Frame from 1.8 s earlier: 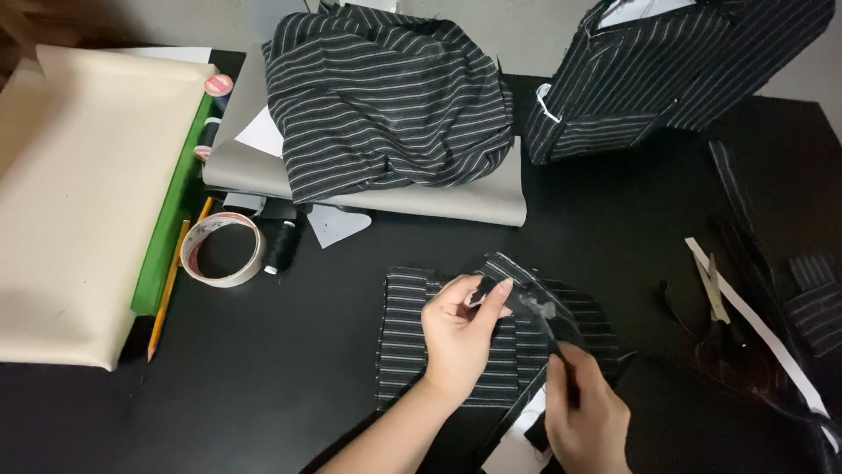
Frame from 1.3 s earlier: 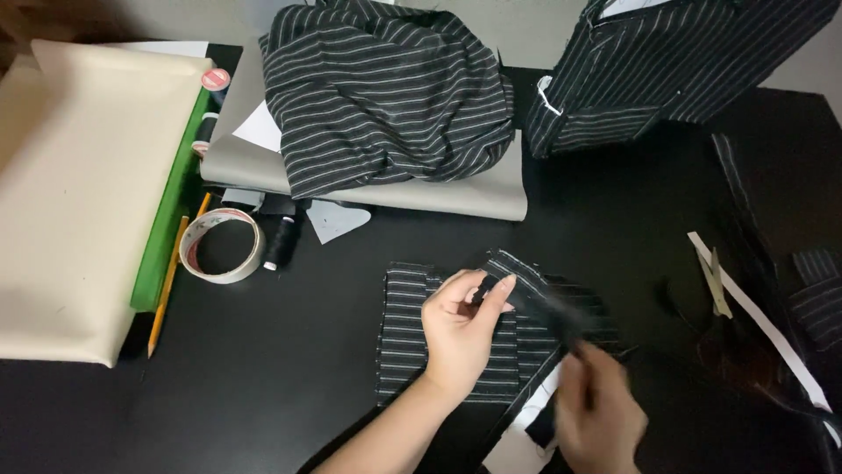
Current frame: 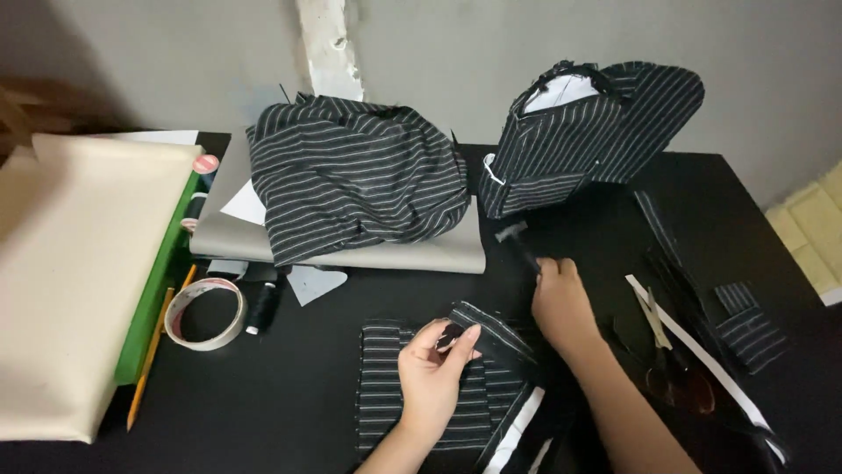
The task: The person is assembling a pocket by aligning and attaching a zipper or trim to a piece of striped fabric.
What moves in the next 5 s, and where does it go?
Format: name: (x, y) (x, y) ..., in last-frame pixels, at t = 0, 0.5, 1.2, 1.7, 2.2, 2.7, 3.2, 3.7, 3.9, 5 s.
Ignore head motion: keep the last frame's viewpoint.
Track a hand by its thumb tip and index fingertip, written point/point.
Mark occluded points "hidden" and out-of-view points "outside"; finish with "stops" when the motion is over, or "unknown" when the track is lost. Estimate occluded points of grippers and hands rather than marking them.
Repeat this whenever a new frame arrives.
striped fabric strip with zipper: (500, 340) (542, 377) (550, 401) (547, 406) (537, 375) (527, 362) (524, 364) stops
left hand: (476, 332)/(477, 336) (485, 359)/(510, 360) (501, 366)/(529, 372) (507, 372)/(511, 365) (508, 358)/(506, 359) (496, 348)/(471, 370) (493, 347)/(466, 373) (494, 349)/(460, 375) (495, 350)/(474, 372) (495, 347)/(474, 356)
right hand: (542, 280)/(539, 263) (518, 331)/(509, 346) (520, 352)/(522, 358) (509, 349)/(513, 351) (583, 293)/(573, 284) (687, 282)/(686, 275) (750, 302)/(749, 301) (778, 301)/(767, 303) (785, 304)/(774, 305) (581, 319)/(595, 304)

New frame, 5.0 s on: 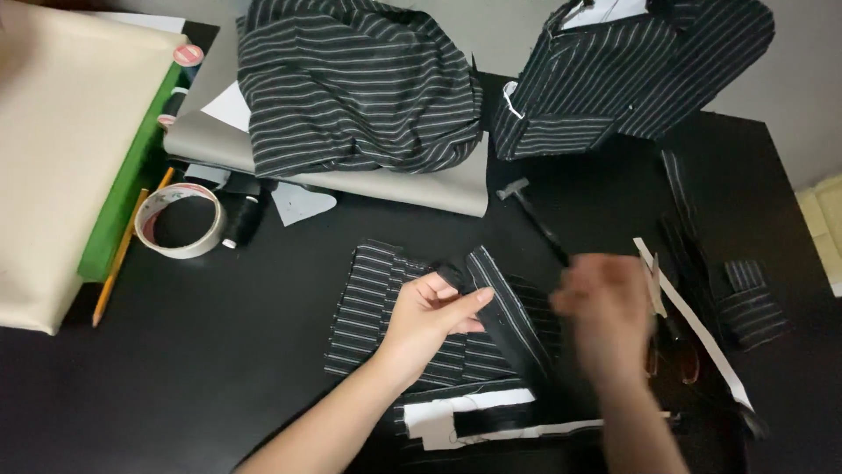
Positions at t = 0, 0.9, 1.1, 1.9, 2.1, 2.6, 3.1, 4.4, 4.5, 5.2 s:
striped fabric strip with zipper: (510, 316) (516, 313) (514, 318) (510, 303) (534, 288) (613, 261) (621, 283) (589, 387) (603, 369) (733, 363)
left hand: (488, 296)/(463, 303) (485, 290)/(489, 287) (491, 292)/(491, 286) (501, 308)/(496, 297) (522, 291)/(521, 285) (600, 254)/(587, 255) (623, 286)/(603, 270) (578, 406)/(637, 424) (594, 407)/(643, 420) (635, 368)/(657, 386)
right hand: (584, 280)/(603, 266) (515, 294)/(551, 285) (511, 298)/(550, 285) (502, 323)/(558, 309) (529, 310)/(596, 299) (616, 292)/(719, 288) (593, 301)/(654, 316) unknown

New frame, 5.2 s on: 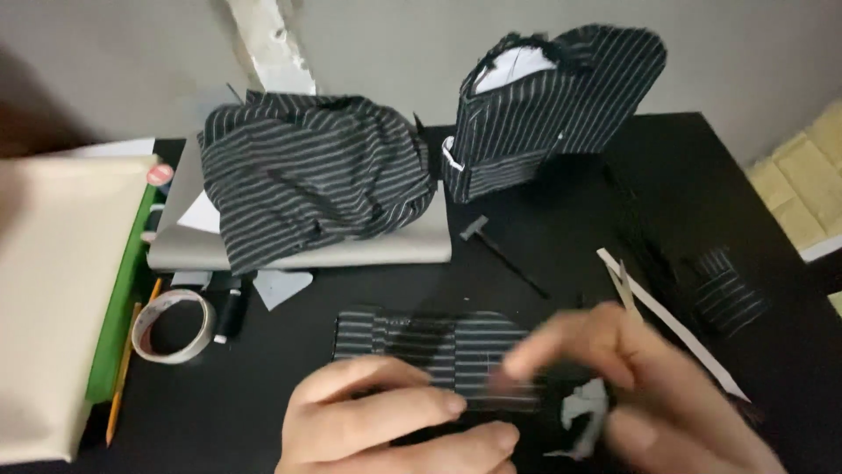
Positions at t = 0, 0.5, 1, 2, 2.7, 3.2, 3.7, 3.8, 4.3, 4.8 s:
striped fabric strip with zipper: (559, 415) (546, 407) (548, 416) (561, 397) (520, 417) (538, 391) (546, 384) (546, 379) (518, 354) (501, 345)
sewing needle with thread: hidden hidden hidden (534, 446) (528, 396) hidden hidden hidden hidden hidden
left hand: (482, 435)/(510, 443) (503, 394)/(496, 415) (494, 400)/(493, 427) (481, 394)/(509, 425) (488, 399)/(510, 391) (514, 381)/(466, 389) (525, 380)/(492, 400) (526, 378)/(497, 390) (470, 339)/(459, 347) (460, 339)/(444, 344)
right hand: (594, 389)/(603, 394) (577, 388)/(531, 378) (591, 441)/(574, 418) (587, 434)/(545, 399) (551, 359)/(532, 379) (512, 385)/(520, 380) (504, 371)/(519, 379) (505, 366)/(520, 376) (478, 341)/(479, 338) (464, 339)/(456, 340)

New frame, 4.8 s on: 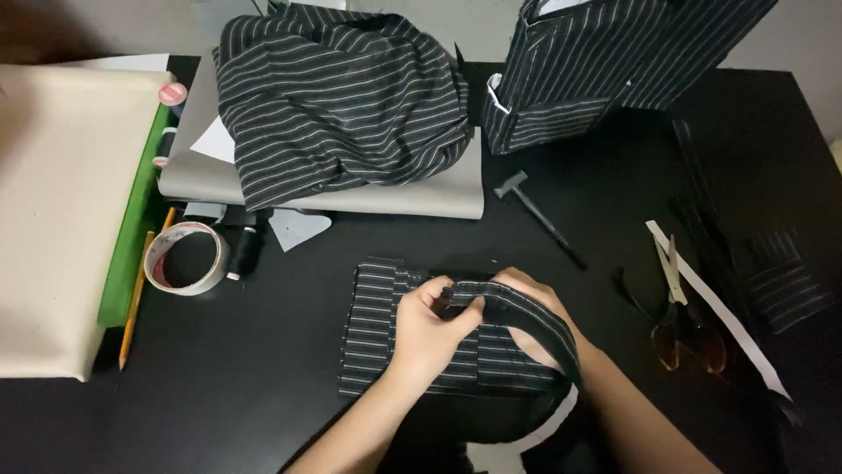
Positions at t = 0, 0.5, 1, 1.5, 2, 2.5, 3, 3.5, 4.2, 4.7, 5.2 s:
striped fabric strip with zipper: (533, 316) (527, 321) (531, 318) (508, 314) (509, 313) (509, 314) (509, 315) (510, 313) (507, 318) (502, 313) (498, 315)
left hand: (488, 305)/(470, 308) (483, 304)/(465, 309) (482, 304)/(465, 309) (479, 300)/(461, 306) (480, 302)/(463, 308) (479, 303)/(463, 308) (479, 302)/(465, 309) (490, 305)/(473, 313) (478, 303)/(454, 322) stops
right hand: (492, 305)/(482, 306) (486, 303)/(480, 307) (491, 302)/(485, 297) (495, 308)/(499, 323) (502, 309)/(490, 314) (501, 308)/(487, 310) (502, 308)/(490, 311) (507, 308)/(503, 306) (493, 306)/(494, 320) (492, 309)/(495, 305) (489, 309)/(508, 305)

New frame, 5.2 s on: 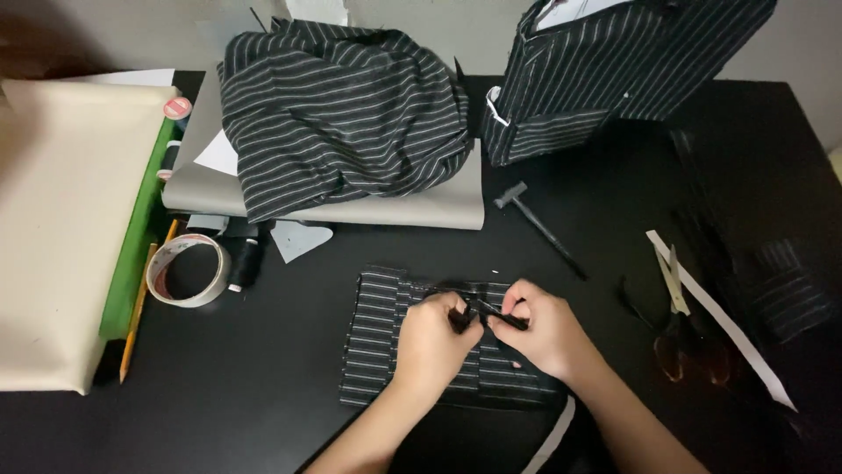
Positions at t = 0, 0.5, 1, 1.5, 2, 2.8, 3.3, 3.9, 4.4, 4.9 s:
striped fabric strip with zipper: (500, 327) (483, 314) (490, 313) (476, 302) (466, 298) (503, 308) (505, 313) (498, 313) (491, 309) (486, 312)
sewing needle with thread: hidden hidden hidden hidden hidden hidden hidden hidden (516, 333) (505, 320)
left hand: (475, 320)/(461, 330) (471, 321)/(458, 326) (480, 316)/(477, 317) (478, 309)/(468, 318) (474, 308)/(467, 309) (470, 299)/(463, 293) (478, 306)/(474, 299) (467, 310)/(473, 305) (472, 323)/(474, 321) (470, 325)/(478, 315)
right hand: (491, 321)/(509, 317) (486, 328)/(488, 327) (490, 330)/(493, 326) (495, 312)/(491, 320) (489, 298)/(484, 318) unknown

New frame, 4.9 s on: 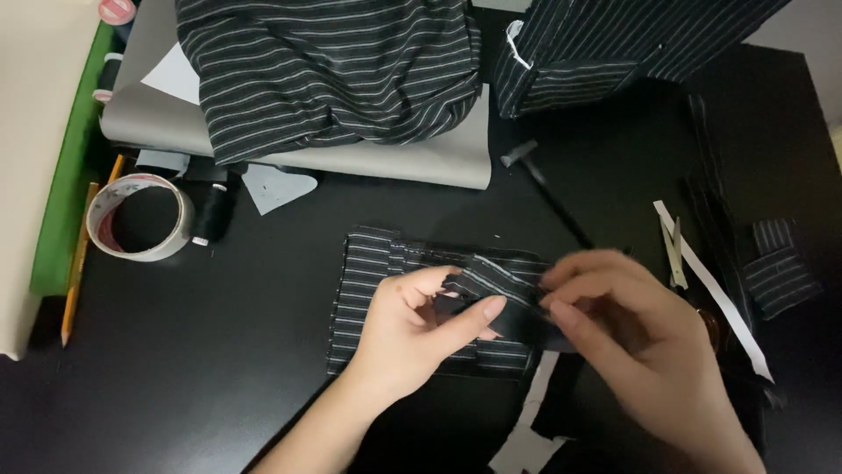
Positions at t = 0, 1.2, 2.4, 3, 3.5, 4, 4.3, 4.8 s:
striped fabric strip with zipper: (518, 294) (520, 279) (532, 295) (532, 295) (536, 340) (557, 355) (565, 357) (563, 376)
sewing needle with thread: (538, 303) (525, 277) (535, 315) (522, 311) hidden hidden hidden hidden
left hand: (499, 308)/(507, 296) (485, 287)/(509, 292) (493, 301)/(493, 293) (488, 300)/(481, 292) (512, 342)/(531, 326) (540, 366)/(550, 356) (531, 385)/(554, 364) (509, 326)/(506, 307)
right hand: (558, 314)/(544, 315) (546, 303)/(535, 297) (559, 347)/(538, 335) (548, 347)/(528, 335) (549, 359)/(540, 353) (539, 365)/(537, 356) (568, 358)/(545, 364) (533, 381)/(535, 361)

